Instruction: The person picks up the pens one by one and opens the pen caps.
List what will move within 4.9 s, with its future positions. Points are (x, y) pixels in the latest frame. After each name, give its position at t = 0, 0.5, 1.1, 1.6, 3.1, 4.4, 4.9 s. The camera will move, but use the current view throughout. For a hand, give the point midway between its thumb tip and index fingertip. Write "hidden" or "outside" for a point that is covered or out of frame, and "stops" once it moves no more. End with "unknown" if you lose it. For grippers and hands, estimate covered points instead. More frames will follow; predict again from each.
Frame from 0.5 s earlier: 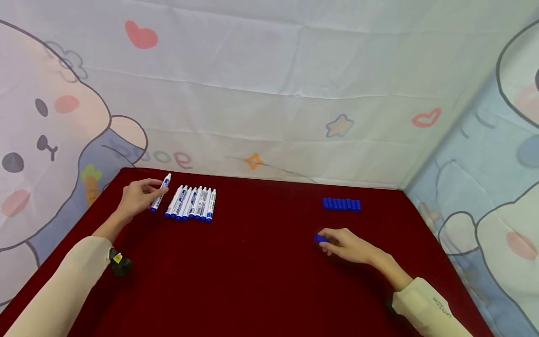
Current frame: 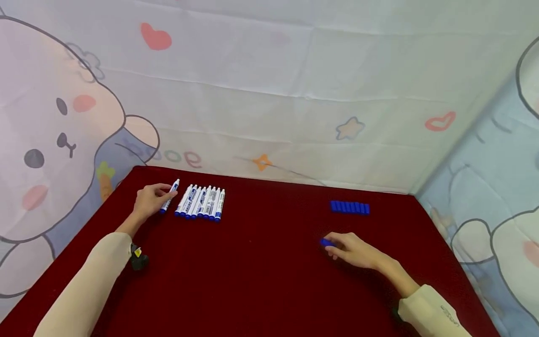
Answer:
blue pen cap: (327, 243) (329, 242) (329, 241) (331, 240) (349, 224) (373, 209) (374, 209)
left hand: (178, 188) (186, 189) (186, 188) (204, 189) (252, 219) (258, 231) (257, 231)
right hand: (320, 242) (321, 241) (322, 241) (323, 239) (341, 223) (365, 201) (365, 204)

